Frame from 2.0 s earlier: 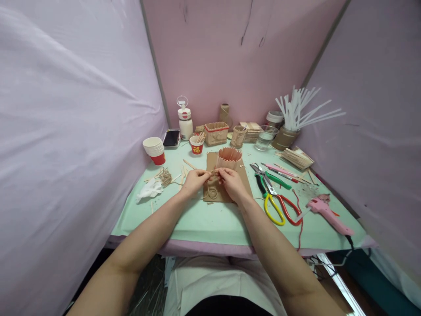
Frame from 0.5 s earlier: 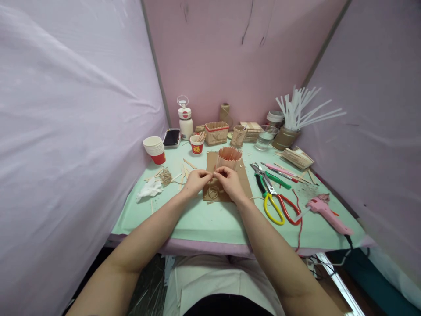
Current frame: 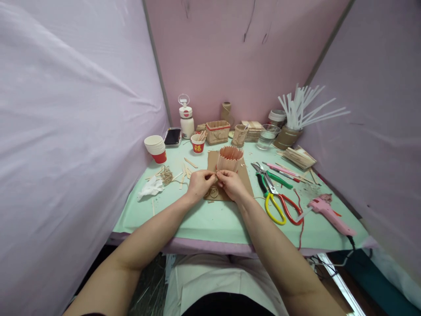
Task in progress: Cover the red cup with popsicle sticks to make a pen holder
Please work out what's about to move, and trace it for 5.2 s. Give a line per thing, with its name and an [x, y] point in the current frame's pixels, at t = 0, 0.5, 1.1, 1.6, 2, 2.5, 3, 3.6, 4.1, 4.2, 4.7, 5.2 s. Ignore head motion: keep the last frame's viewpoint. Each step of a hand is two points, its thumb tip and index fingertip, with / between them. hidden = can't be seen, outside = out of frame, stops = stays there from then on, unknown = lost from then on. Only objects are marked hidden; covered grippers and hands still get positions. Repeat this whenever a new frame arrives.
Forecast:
right hand: [215, 172]/[218, 177] [216, 171]/[219, 176] [217, 169]/[218, 173] stops

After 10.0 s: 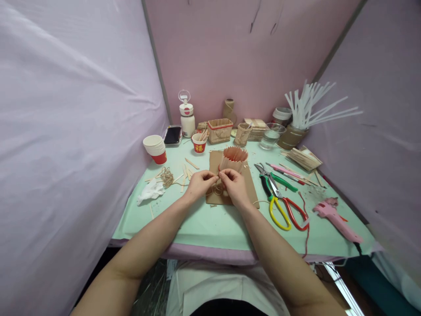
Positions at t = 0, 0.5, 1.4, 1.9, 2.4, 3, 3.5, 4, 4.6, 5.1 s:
left hand: [218, 177]/[217, 181] [217, 178]/[219, 179] [215, 176]/[220, 172] [214, 177]/[218, 174] [218, 178]/[217, 175] stops

